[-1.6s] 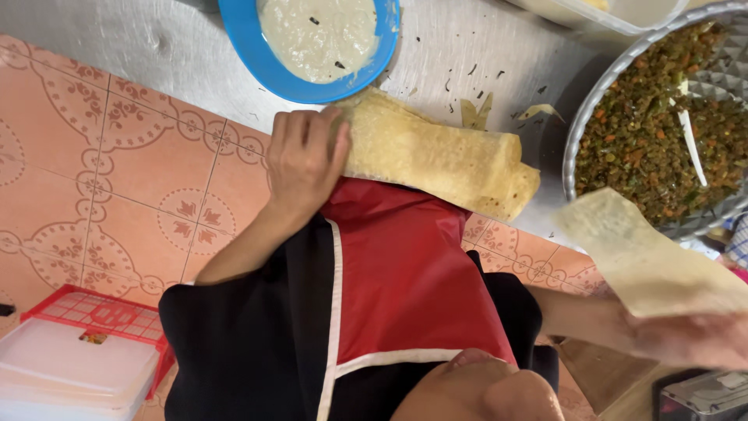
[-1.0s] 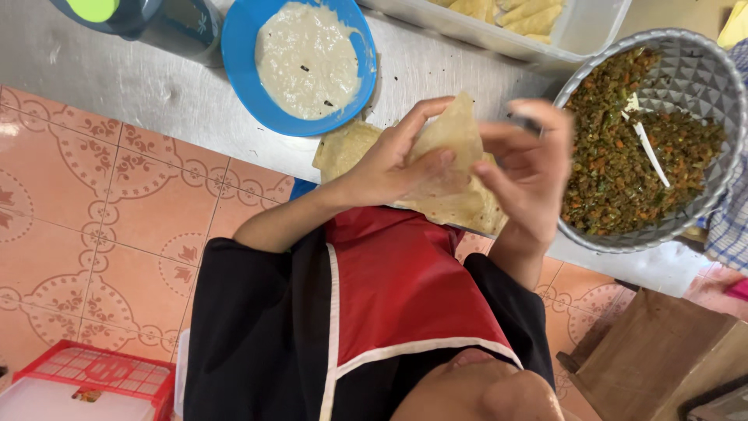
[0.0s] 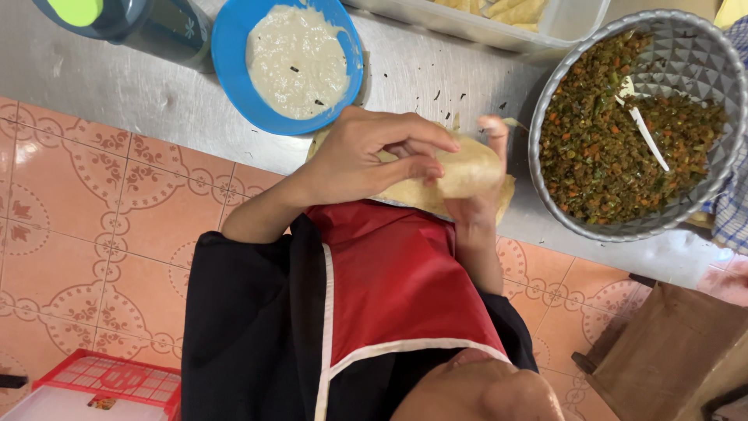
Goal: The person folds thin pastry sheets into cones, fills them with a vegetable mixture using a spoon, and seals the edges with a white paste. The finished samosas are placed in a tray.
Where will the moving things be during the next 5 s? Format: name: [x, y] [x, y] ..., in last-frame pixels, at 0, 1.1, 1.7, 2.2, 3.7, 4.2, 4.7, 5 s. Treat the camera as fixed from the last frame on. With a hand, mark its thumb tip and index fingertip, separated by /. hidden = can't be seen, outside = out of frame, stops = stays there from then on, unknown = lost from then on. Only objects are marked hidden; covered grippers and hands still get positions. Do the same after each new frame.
thin pastry sheet: [465, 167] [464, 193] [476, 147] [480, 106] [657, 110] [658, 111] [594, 133] [565, 140]
white plastic spoon: [642, 126] [642, 126] [667, 125] hidden [730, 139] [740, 174] [669, 133] [669, 133]
left hand: [439, 167]/[448, 142] [416, 194]/[453, 181] [448, 211]/[494, 147] [474, 173]/[511, 92] [625, 155]/[662, 91] [613, 158]/[665, 99] [569, 170]/[613, 118] [564, 116]/[580, 84]
right hand: [455, 169]/[485, 123] [481, 183]/[484, 163] [681, 131]/[705, 121] unknown

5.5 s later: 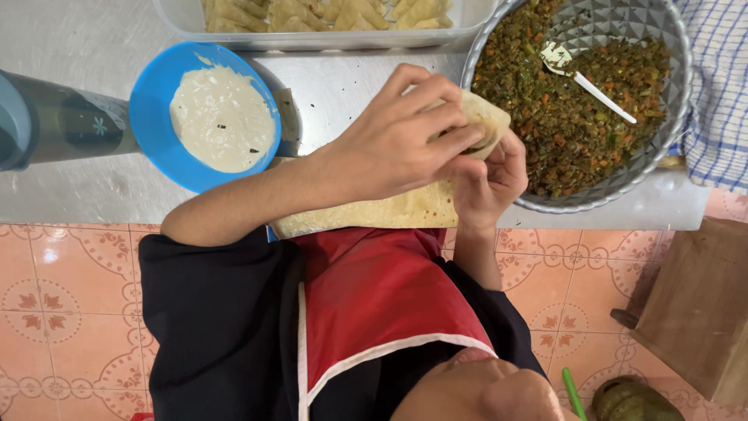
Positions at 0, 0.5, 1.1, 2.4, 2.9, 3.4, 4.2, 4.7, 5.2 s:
thin pastry sheet: [482, 123] [459, 124] [420, 136] [412, 157] [398, 136] [365, 122] [178, 147] [217, 159] [255, 145]
left hand: [470, 169]/[474, 129] [443, 156]/[441, 125] [403, 173]/[414, 156] [376, 193]/[382, 184] [391, 192]/[371, 149] [335, 149]/[312, 107] [204, 161]/[168, 132] [252, 171]/[226, 117] [246, 181]/[240, 111]
right hand: [475, 158]/[492, 124] [475, 145]/[497, 118] [469, 146]/[485, 102] [443, 135]/[454, 94] [409, 160]/[441, 111] [373, 146]/[414, 113] [260, 127]/[282, 117] [171, 108]/[213, 134] [312, 122]/[301, 129]

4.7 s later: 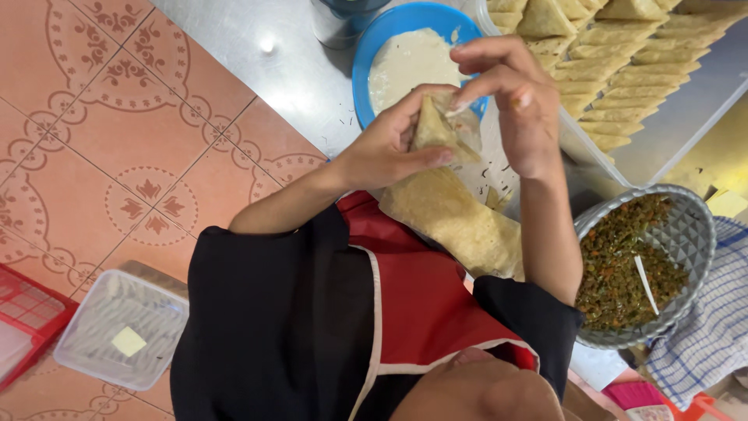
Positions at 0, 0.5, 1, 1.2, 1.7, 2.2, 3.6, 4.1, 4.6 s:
thin pastry sheet: [442, 129] [474, 144] [499, 153] [501, 179] [516, 170] [509, 173] hidden hidden hidden
left hand: [449, 158]/[461, 98] [469, 174]/[492, 113] [496, 181]/[515, 121] [494, 207]/[522, 156] [516, 192]/[535, 134] [512, 199]/[537, 158] unknown
right hand: [526, 94]/[461, 110] [550, 177]/[497, 157] [480, 225]/[481, 199] [538, 219]/[519, 176] [443, 203]/[476, 174] [514, 199]/[552, 187] [498, 212]/[514, 196] [501, 210]/[511, 196] [506, 236]/[521, 218]

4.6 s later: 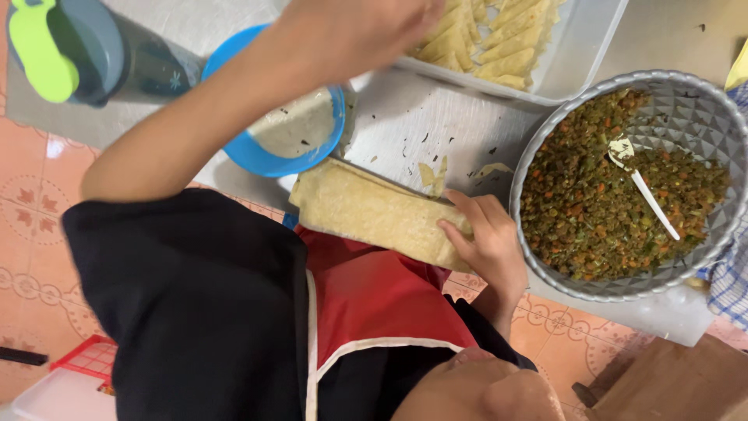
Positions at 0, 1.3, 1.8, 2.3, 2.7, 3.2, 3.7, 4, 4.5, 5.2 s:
thin pastry sheet: [380, 214] [414, 243] [412, 244] [405, 247] [218, 251] [425, 231] [458, 179] [458, 210] [427, 224] [400, 254]
right hand: [447, 219]/[453, 196] [423, 244]/[444, 225] [423, 244]/[436, 224] [432, 252]/[451, 241] [480, 259]/[491, 258] [452, 232]/[496, 222] [461, 194]/[523, 164] [459, 229]/[500, 222] [415, 224]/[468, 189] [431, 255]/[443, 250]

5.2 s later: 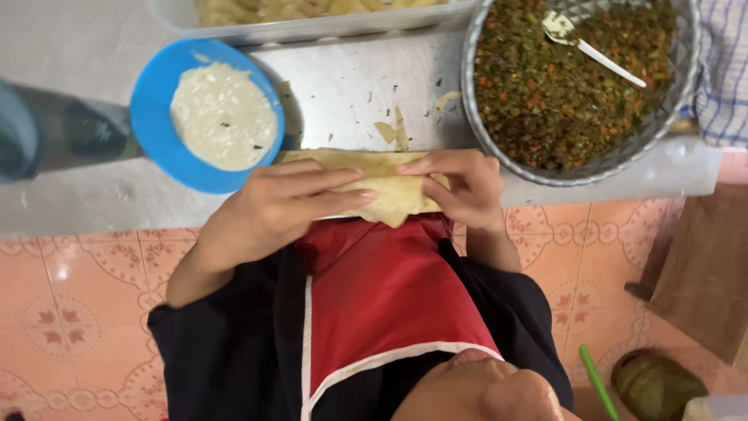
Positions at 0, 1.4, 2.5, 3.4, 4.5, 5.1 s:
thin pastry sheet: [392, 196] [319, 143] [418, 107] [568, 47] [567, 100] [601, 100]
white plastic spoon: [596, 54] [607, 31] [615, 79] [633, 66] [594, 55] [594, 55]
left hand: [335, 213]/[368, 191] [353, 192]/[336, 121] [414, 149]/[422, 113] [546, 103]/[562, 14] [539, 133]/[563, 112] [606, 123]/[610, 107]
right hand: [416, 177]/[423, 163] [621, 55]/[618, 27] [636, 77]/[640, 80] [677, 92]/[682, 107] [556, 143]/[561, 102] [596, 128]/[625, 94]

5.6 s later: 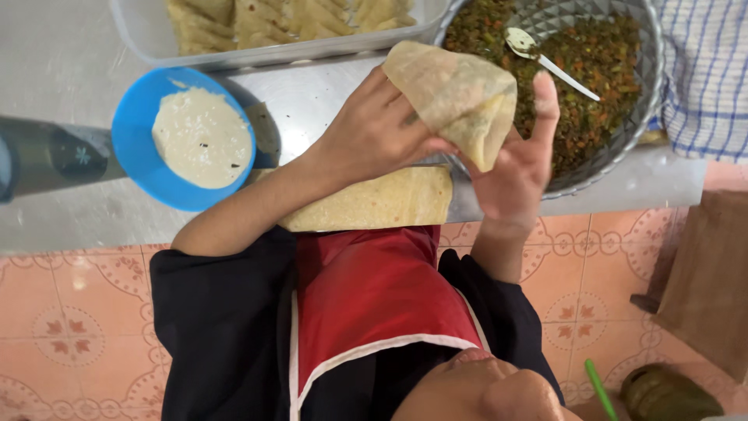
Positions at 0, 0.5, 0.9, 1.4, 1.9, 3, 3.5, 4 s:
thin pastry sheet: [462, 99] [405, 122] [369, 149] [317, 158] [300, 139] [191, 179] [184, 179] [203, 162]
left hand: [452, 157]/[457, 97] [385, 138]/[397, 113] [348, 183]/[354, 158] [308, 195]/[289, 185] [285, 183]/[279, 175] [213, 196]/[178, 154] [192, 204]/[181, 148] [209, 194]/[197, 124]
right hand: [499, 152]/[542, 76] [399, 152]/[467, 101] [387, 154]/[418, 105] [337, 172]/[349, 110] [333, 162]/[342, 114] [130, 137]/[160, 150] [215, 178]/[219, 172] [259, 203]/[243, 164]

